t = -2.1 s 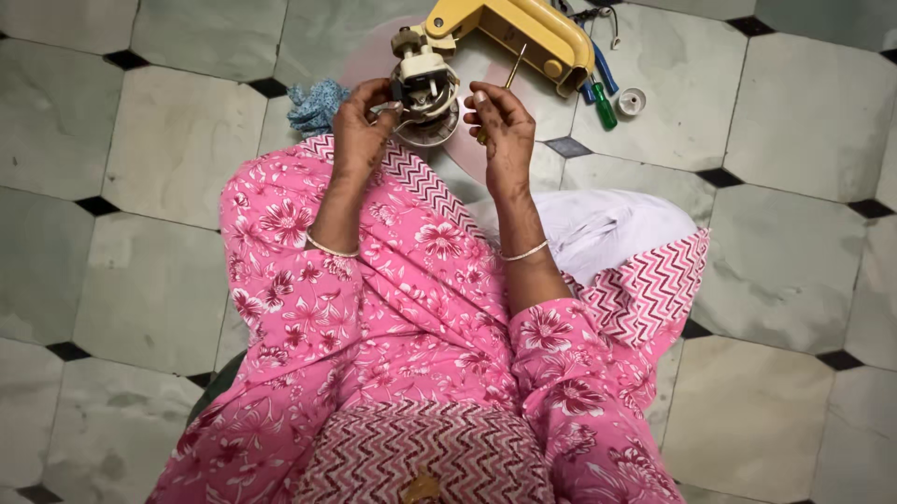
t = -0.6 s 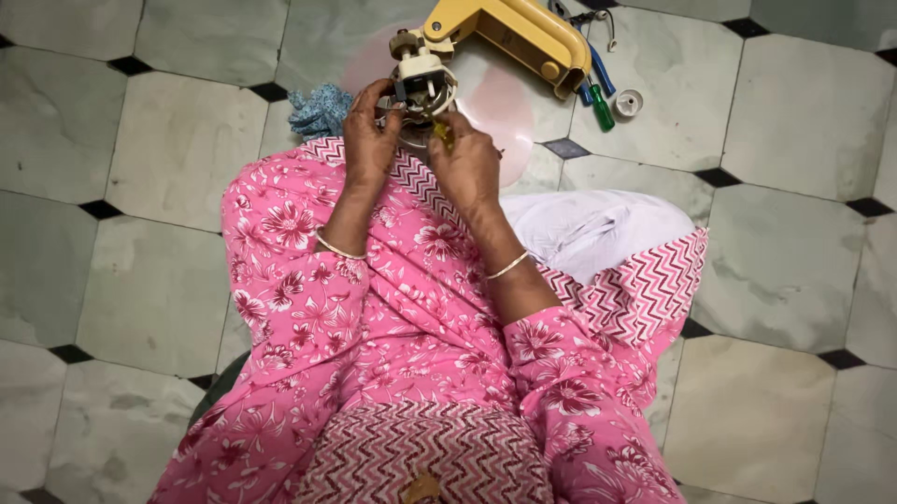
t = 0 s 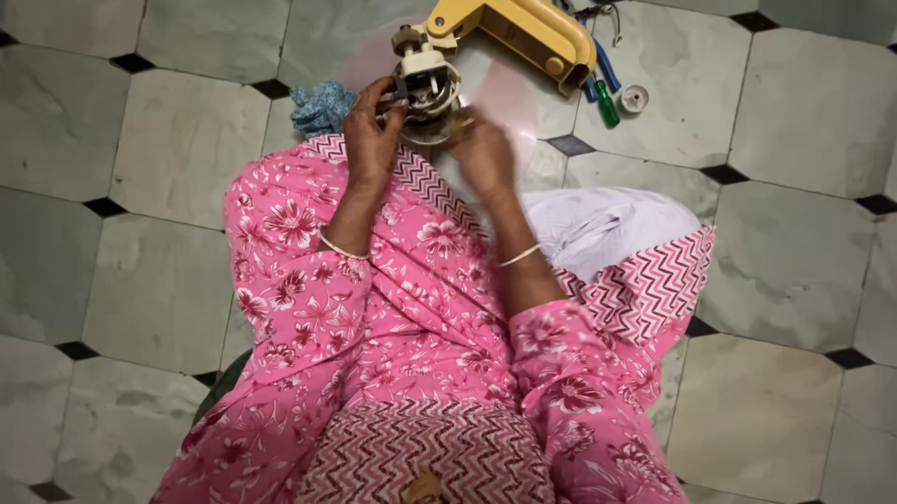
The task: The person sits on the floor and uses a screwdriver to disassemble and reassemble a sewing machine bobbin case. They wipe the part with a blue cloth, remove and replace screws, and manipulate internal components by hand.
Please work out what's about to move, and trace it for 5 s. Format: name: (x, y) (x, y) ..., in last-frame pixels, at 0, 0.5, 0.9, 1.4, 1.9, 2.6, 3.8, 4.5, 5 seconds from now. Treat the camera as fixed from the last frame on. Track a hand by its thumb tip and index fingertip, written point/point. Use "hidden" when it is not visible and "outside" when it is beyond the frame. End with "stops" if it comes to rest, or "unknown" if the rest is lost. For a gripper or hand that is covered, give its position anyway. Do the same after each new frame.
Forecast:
yellow-handled screwdriver: (457, 122) (514, 126) (504, 120) (493, 95) (473, 108) (475, 98) (477, 94) (473, 111) (478, 115)
left hand: (400, 105)/(390, 76) (395, 102)/(383, 73) (392, 107)/(384, 80) (412, 112)/(395, 69) (430, 120)/(429, 93) (424, 115)/(418, 92) (416, 107)/(411, 72) (431, 123)/(428, 86) (435, 122)/(436, 103)
right hand: (459, 128)/(459, 116) (502, 142)/(510, 135) (498, 129)/(503, 126) (470, 95)/(462, 81) (441, 110)/(440, 97) (446, 104)/(437, 91) (451, 106)/(443, 97) (442, 118)/(445, 100) (453, 121)/(461, 95)

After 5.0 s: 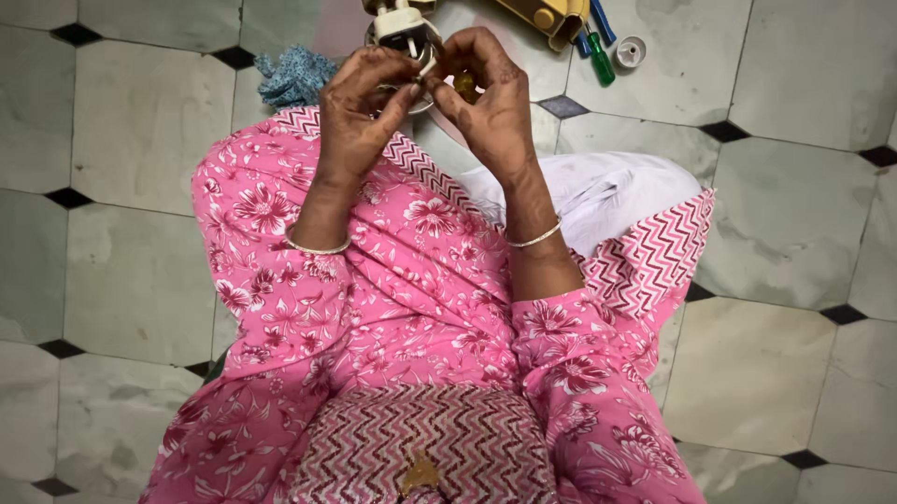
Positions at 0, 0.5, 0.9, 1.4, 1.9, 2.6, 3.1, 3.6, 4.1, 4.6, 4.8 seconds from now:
yellow-handled screwdriver: (461, 80) (461, 77) (525, 52) (481, 78) (454, 116) hidden hidden hidden hidden (458, 119) (457, 113)
small metal screw: hidden hidden (465, 54) (403, 91) hidden hidden hidden hidden hidden (400, 71) (399, 74)
left hand: (415, 89)/(415, 67) (417, 98)/(417, 78) (365, 93)/(364, 57) (367, 90)/(367, 62) (383, 94)/(385, 67) (388, 87)/(390, 63) (377, 94)/(378, 75) (381, 94)/(380, 75) (378, 89)/(383, 72) (370, 81)/(381, 68) (369, 84)/(382, 69)
right hand: (433, 87)/(441, 57) (427, 90)/(429, 76) (479, 61)/(486, 56) (425, 89)/(428, 77) (409, 103)/(399, 83) (406, 85)/(407, 81) (412, 100)/(403, 86) (419, 106)/(397, 80) (411, 102)/(390, 80) (423, 81)/(415, 58) (406, 88)/(401, 71)

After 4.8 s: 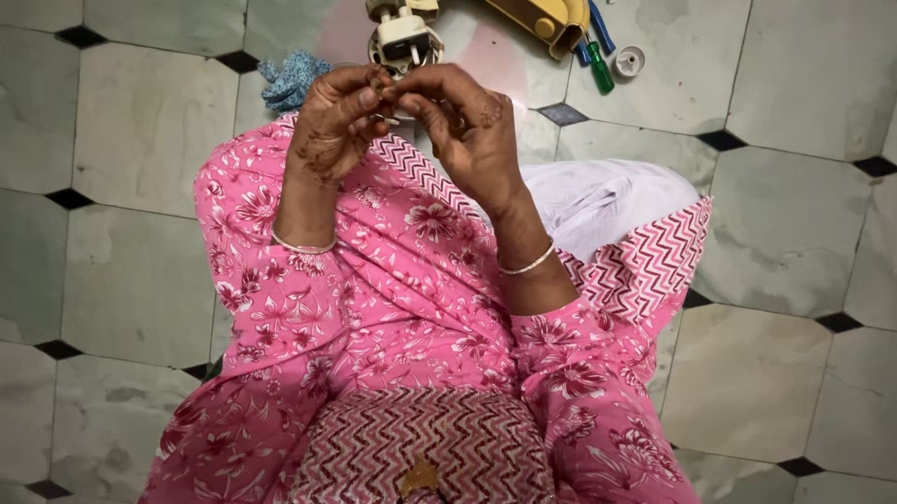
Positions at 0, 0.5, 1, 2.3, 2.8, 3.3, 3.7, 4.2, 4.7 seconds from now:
yellow-handled screwdriver: (457, 119) (456, 104) (456, 89) (448, 95) (463, 93) (462, 88) (443, 108) (442, 115) (430, 131)
left hand: (369, 91)/(382, 77) (376, 97)/(384, 82) (387, 103)/(390, 86) (344, 78)/(341, 58) (365, 138)/(356, 122) (374, 111)/(363, 102) (343, 81)/(345, 89) (381, 132)/(378, 114) (376, 88)/(378, 98)
right hand: (406, 95)/(401, 78) (399, 110)/(395, 90) (407, 97)/(410, 86) (416, 101)/(417, 92) (427, 99)/(427, 89) (428, 97)/(428, 88) (411, 123)/(409, 108) (420, 136)/(413, 121) (408, 160)/(397, 133)

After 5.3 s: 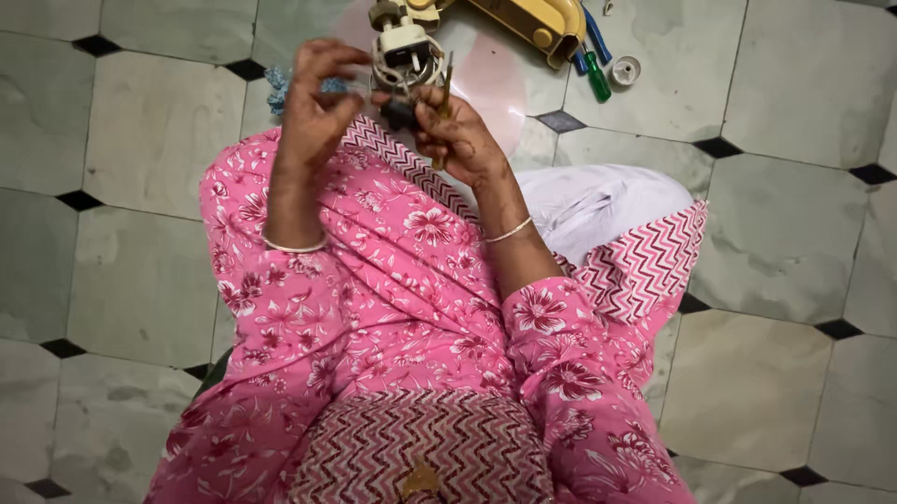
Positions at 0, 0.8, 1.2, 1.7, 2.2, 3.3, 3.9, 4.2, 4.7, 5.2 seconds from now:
yellow-handled screwdriver: (444, 104) (432, 82) (424, 107) (416, 131) (448, 100) (455, 96) (458, 96) (461, 93) (457, 93) (468, 100)
black capacitor with wires: (399, 113) (342, 57) (379, 133) (358, 92) (372, 75) (370, 79) (371, 82) (382, 97) (387, 105) (391, 114)
black rectangular plastic cover: (406, 56) (406, 56) (406, 56) (406, 56) (406, 56) (406, 56) (406, 56) (406, 56) (402, 62) (416, 112)
left hand: (364, 92)/(366, 64) (339, 61)/(333, 53) (379, 151)/(390, 125) (361, 94)/(360, 74) (366, 71)/(363, 59) (373, 82)/(378, 91) (373, 88)/(380, 89) (395, 109)/(375, 84) (418, 111)/(384, 64) (424, 130)/(406, 96)
right hand: (422, 108)/(410, 97) (417, 90)/(419, 67) (401, 122)/(396, 94) (396, 127)/(395, 117) (426, 95)/(425, 92) (431, 89)/(430, 87) (434, 91)/(432, 88) (437, 87)/(436, 82) (433, 87)/(433, 78) (449, 90)/(445, 84)

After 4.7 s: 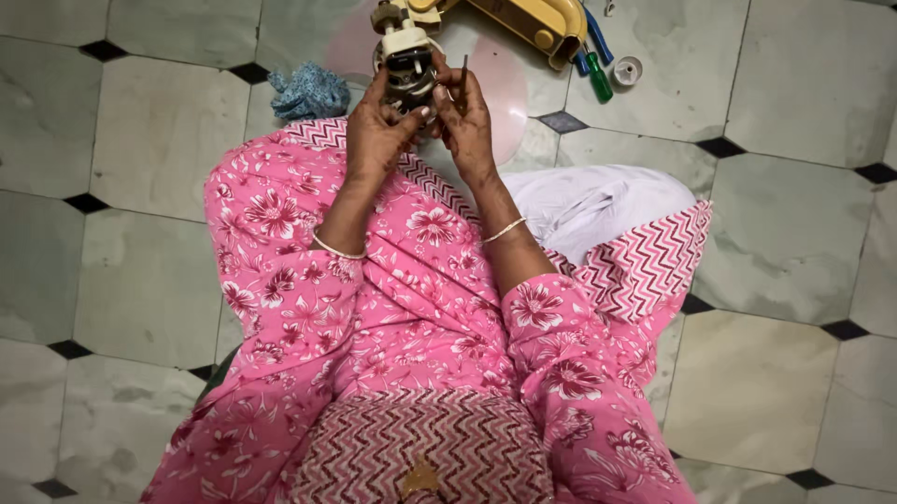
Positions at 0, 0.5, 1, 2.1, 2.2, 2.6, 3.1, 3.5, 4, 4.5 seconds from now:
yellow-handled screwdriver: (462, 95) (473, 102) hidden hidden (456, 143) (521, 105) (522, 102) (453, 91) stops
black capacitor with wires: (393, 108) (398, 117) (403, 125) (409, 133) (408, 129) (406, 138) (403, 150) stops
black rectangular plastic cover: (408, 64) (421, 114) (465, 170) hidden hidden (492, 119) stops
left hand: (424, 113)/(390, 66) (429, 131)/(412, 98) (416, 123)/(402, 109) (410, 141)/(397, 131) (410, 138)/(396, 134) (414, 131)/(393, 136) (397, 113)/(377, 106) (384, 94)/(384, 76) (413, 81)/(419, 77) (419, 69)/(430, 78)
right hand: (439, 89)/(439, 80) (454, 92)/(451, 86) (503, 109)/(508, 111) (458, 169)/(464, 162) (454, 174)/(468, 161) (502, 108)/(512, 112) (503, 110)/(507, 102) (451, 98)/(448, 96) (446, 98)/(445, 88) (455, 103)/(449, 92)

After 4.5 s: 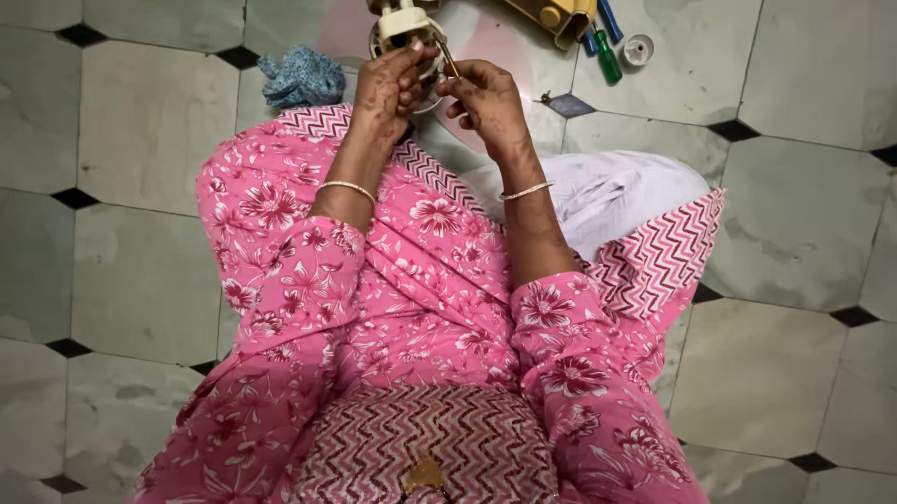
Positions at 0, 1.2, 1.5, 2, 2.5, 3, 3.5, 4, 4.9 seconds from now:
yellow-handled screwdriver: (454, 71) (438, 73) (434, 73) (438, 84) (435, 74) (440, 71) (445, 67) (443, 77) (448, 67)
left hand: (417, 46)/(429, 56) (363, 66)/(337, 13) (368, 74)/(353, 7) (368, 78)/(342, 24) (376, 72)/(339, 35) (377, 73)/(342, 38) (378, 74)/(344, 35) (382, 74)/(349, 33) (382, 75)/(351, 33)
right hand: (454, 81)/(448, 70) (404, 82)/(420, 76) (416, 65)/(414, 68) (427, 55)/(409, 58) (411, 55)/(420, 58) (418, 62)/(417, 65) (428, 60)/(410, 69) (416, 65)/(416, 70) (417, 88)/(425, 83)

